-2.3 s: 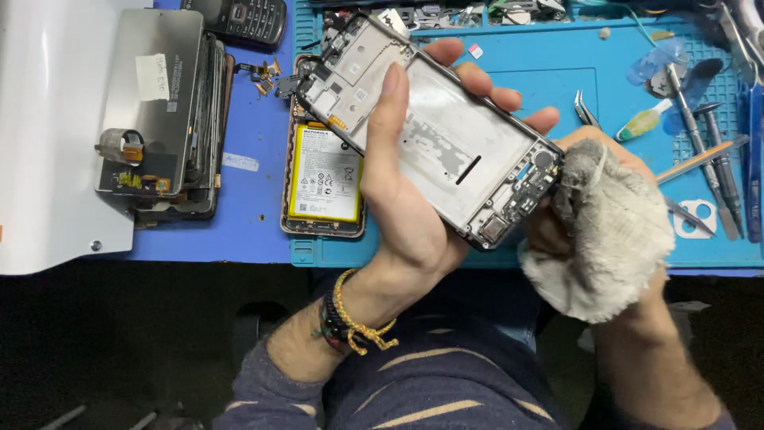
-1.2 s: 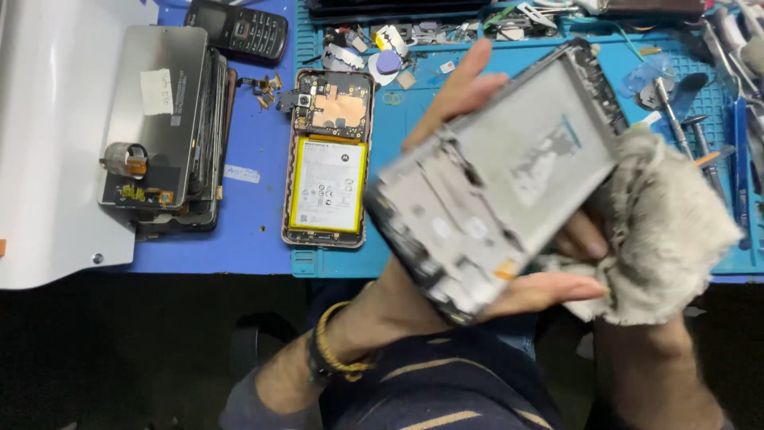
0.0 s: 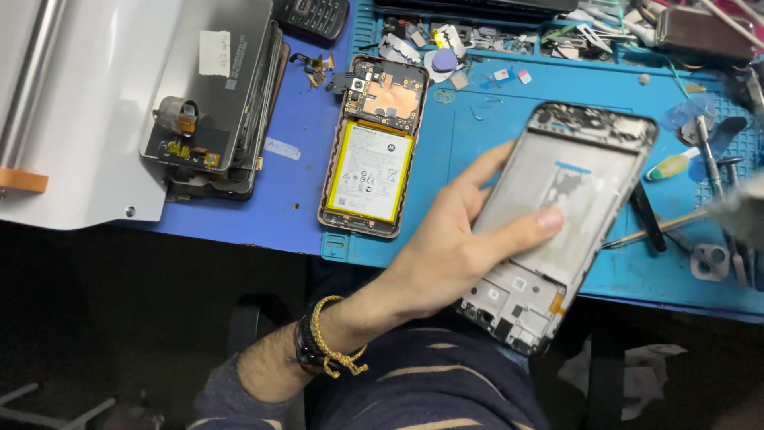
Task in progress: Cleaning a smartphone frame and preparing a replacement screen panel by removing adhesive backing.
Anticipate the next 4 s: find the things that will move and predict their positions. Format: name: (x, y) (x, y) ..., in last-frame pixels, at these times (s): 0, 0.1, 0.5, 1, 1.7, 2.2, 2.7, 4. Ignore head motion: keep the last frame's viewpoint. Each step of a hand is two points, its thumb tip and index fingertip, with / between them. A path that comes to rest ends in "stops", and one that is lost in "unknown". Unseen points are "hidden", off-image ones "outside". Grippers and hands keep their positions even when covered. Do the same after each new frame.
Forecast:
gray smartphone frame: (559, 227) (563, 240) (531, 310) (604, 146) (491, 194) (485, 196) (254, 182) (331, 170)
dirty white cloth: (743, 213) (728, 158) (715, 139) stops
left hand: (540, 213)/(534, 142) (554, 234)/(551, 155) (564, 299)/(564, 223) (357, 180)/(370, 102) (427, 210)/(439, 169) (494, 294)/(402, 123) (308, 245)/(185, 144) (404, 206)/(308, 112)
right hand: (658, 324)/(647, 230) (651, 330)/(649, 222) (590, 368)/(565, 228) (579, 246)/(635, 136) (525, 244)/(532, 184) (500, 241)/(516, 189) (490, 261)/(496, 226) (527, 276)/(538, 259)

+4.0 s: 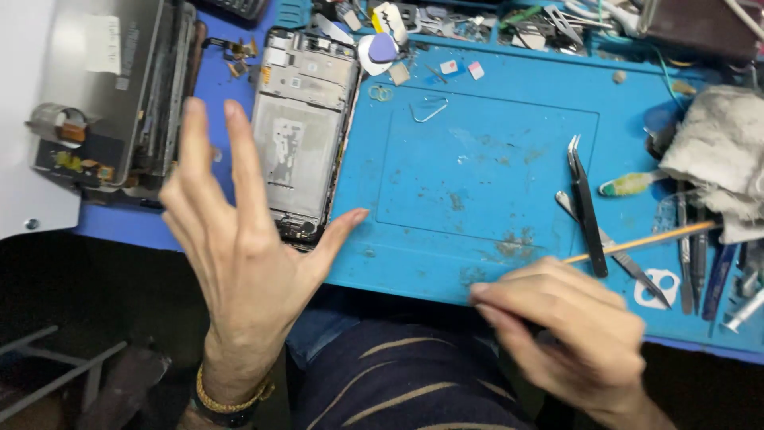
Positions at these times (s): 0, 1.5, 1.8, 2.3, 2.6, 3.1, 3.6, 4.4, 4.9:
screen panel with white label: (98, 78) (98, 78) (98, 78) (42, 111) (40, 105) (25, 94) (24, 116) (531, 269) (544, 261)
flat steel scalpel: (612, 248) hidden (545, 244) stops
left hand: (358, 210)/(236, 110) (324, 330)/(327, 315) (138, 288)/(95, 283) (141, 155)/(26, 130) (147, 170)/(30, 141) (87, 174)/(10, 114) (26, 169)/(10, 153) (507, 378)/(537, 365) (533, 326)/(553, 251)

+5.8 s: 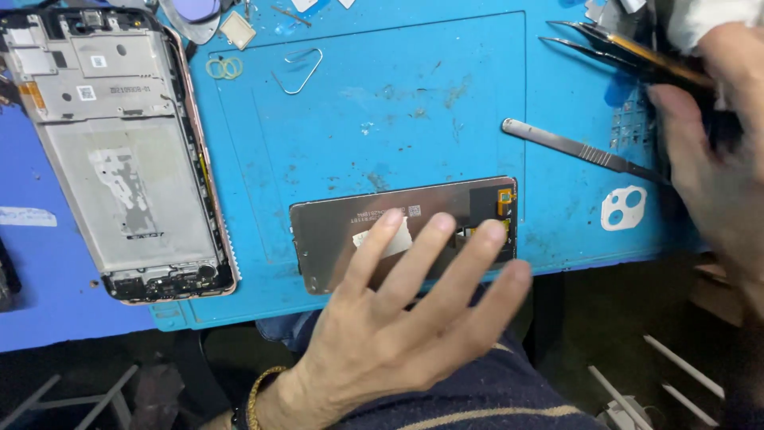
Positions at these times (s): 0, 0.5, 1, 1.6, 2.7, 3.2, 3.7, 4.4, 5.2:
silver craft knife: (648, 134) (648, 134) (648, 134) hidden (641, 109) hidden hidden (598, 202) (607, 204)
orange ballpoint pen: (645, 57) (645, 57) (645, 57) (645, 57) (645, 57) (603, 97) (575, 124) stops
black curved tweezers: (615, 62) (615, 62) (615, 62) (615, 62) (615, 62) (588, 71) (567, 79) stops
left hand: (494, 300)/(510, 254) (481, 272)/(516, 244) (480, 272)/(524, 240) (477, 272)/(521, 242) (484, 267)/(507, 235) (485, 263)/(504, 230) (483, 267)/(510, 223) (437, 267)/(447, 217) (453, 279)/(456, 230)
right hand: (663, 99)/(694, 69) (697, 96)/(703, 64) (665, 99)/(678, 75) (733, 155)/(752, 131) (643, 161)/(661, 118) unknown

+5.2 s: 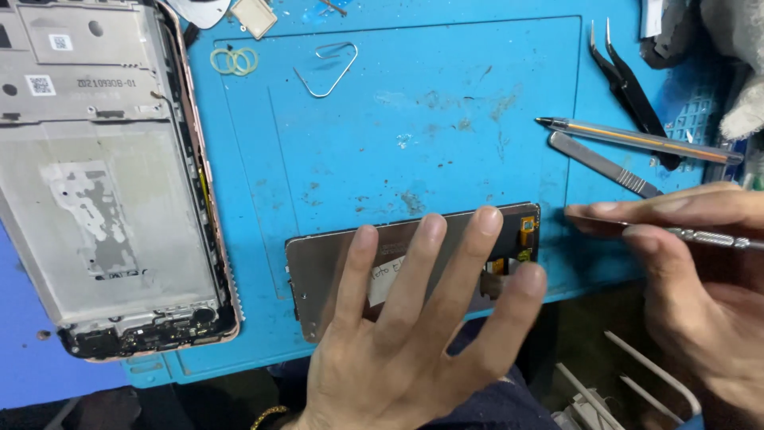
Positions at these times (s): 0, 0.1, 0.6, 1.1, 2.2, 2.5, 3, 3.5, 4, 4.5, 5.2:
silver craft knife: (680, 234) (677, 223) (651, 251) (650, 246) (645, 242) (658, 236) (700, 232) (691, 227) (668, 233) (658, 224) (626, 225)
left hand: (510, 317)/(527, 265) (523, 327)/(551, 280) (502, 306)/(534, 271) (504, 309)/(508, 269) (503, 307)/(517, 274) (503, 309)/(522, 279) (512, 313)/(535, 281) (515, 315)/(532, 282) (502, 311)/(525, 279) (500, 310)/(522, 280) (496, 307)/(519, 280)
right hand: (636, 221)/(654, 203) (644, 207)/(660, 195) (582, 220)/(577, 237) (595, 232)/(603, 223) (589, 242)/(586, 235) (584, 229)/(613, 216) (616, 220)/(649, 207) (608, 224)/(638, 202) (593, 222)/(610, 203) (573, 226)/(587, 220) (561, 211)/(564, 219)

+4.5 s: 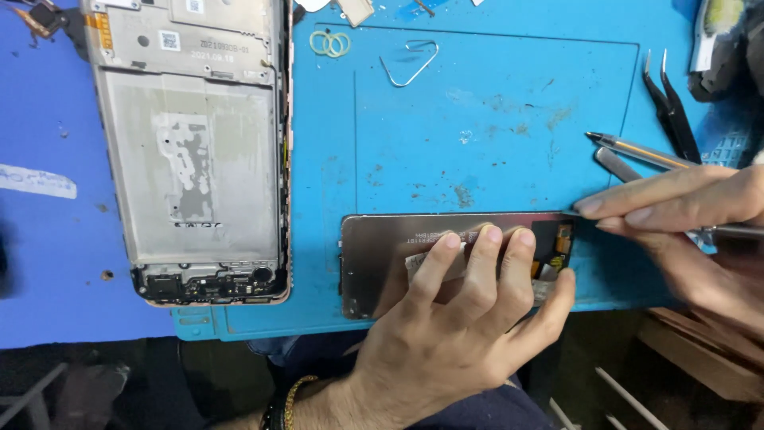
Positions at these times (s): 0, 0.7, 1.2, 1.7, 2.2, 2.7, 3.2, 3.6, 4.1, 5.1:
silver craft knife: (692, 227) (657, 230) (681, 225) (709, 226) (707, 228) (699, 227) (695, 224) (702, 226) (699, 224) (643, 226)
right hand: (608, 226)/(625, 218) (594, 214)/(599, 220) (610, 214)/(619, 215) (637, 205)/(622, 210) (630, 212)/(636, 205) (627, 216)/(634, 209) (635, 212)/(631, 213) (641, 218)/(626, 209) (635, 207)/(645, 205) (580, 222)/(598, 206)

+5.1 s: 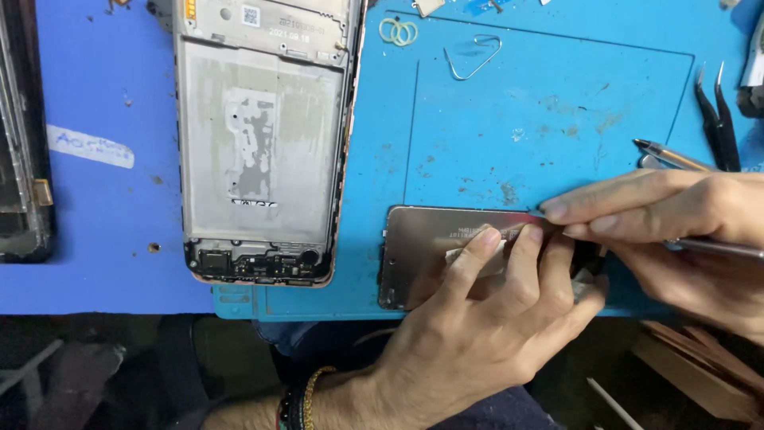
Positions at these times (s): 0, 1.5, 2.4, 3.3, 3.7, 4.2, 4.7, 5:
silver craft knife: (674, 241) (664, 241) (713, 217) (703, 243) (675, 236) (699, 230) (675, 226) (672, 226)
left hand: (559, 306)/(582, 276) (507, 323)/(516, 303) (510, 336)/(528, 299) (523, 340)/(541, 301) stops
right hand: (608, 233)/(632, 218) (592, 231)/(612, 215) (634, 203)/(613, 193) (634, 228)/(623, 225) (610, 228)/(611, 229) (614, 212)/(612, 223) (586, 222)/(616, 202) (593, 216)/(615, 201)

